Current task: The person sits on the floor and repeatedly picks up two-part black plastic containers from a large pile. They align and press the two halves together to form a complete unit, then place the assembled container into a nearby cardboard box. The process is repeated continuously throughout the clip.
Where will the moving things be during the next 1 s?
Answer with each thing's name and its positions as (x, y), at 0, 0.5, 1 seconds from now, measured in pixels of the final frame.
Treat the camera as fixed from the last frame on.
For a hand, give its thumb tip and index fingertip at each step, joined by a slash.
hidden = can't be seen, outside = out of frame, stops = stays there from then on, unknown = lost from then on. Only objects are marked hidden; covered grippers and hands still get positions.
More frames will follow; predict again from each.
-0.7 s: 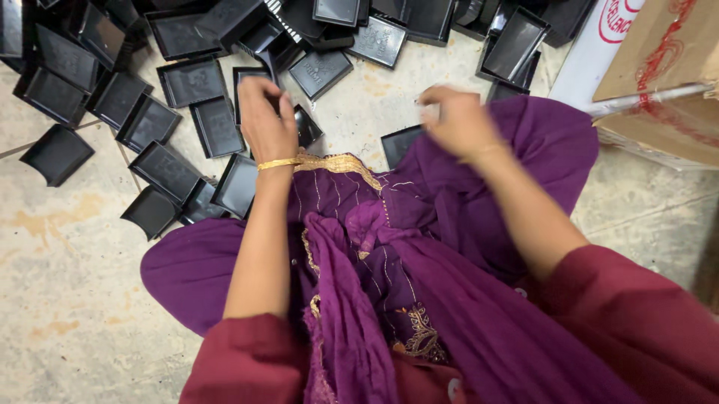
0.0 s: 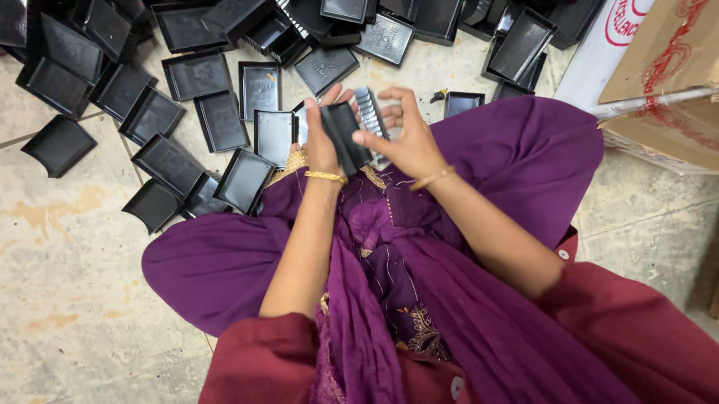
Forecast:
black plastic container cover: (343, 137) (364, 148) (587, 34)
black ribbed plastic container half: (371, 119) (371, 151) (592, 39)
left hand: (307, 101)/(338, 86) (331, 95)/(337, 114) (315, 113)/(301, 119)
right hand: (356, 144)/(379, 102) (375, 134)/(365, 135) (594, 71)/(580, 66)

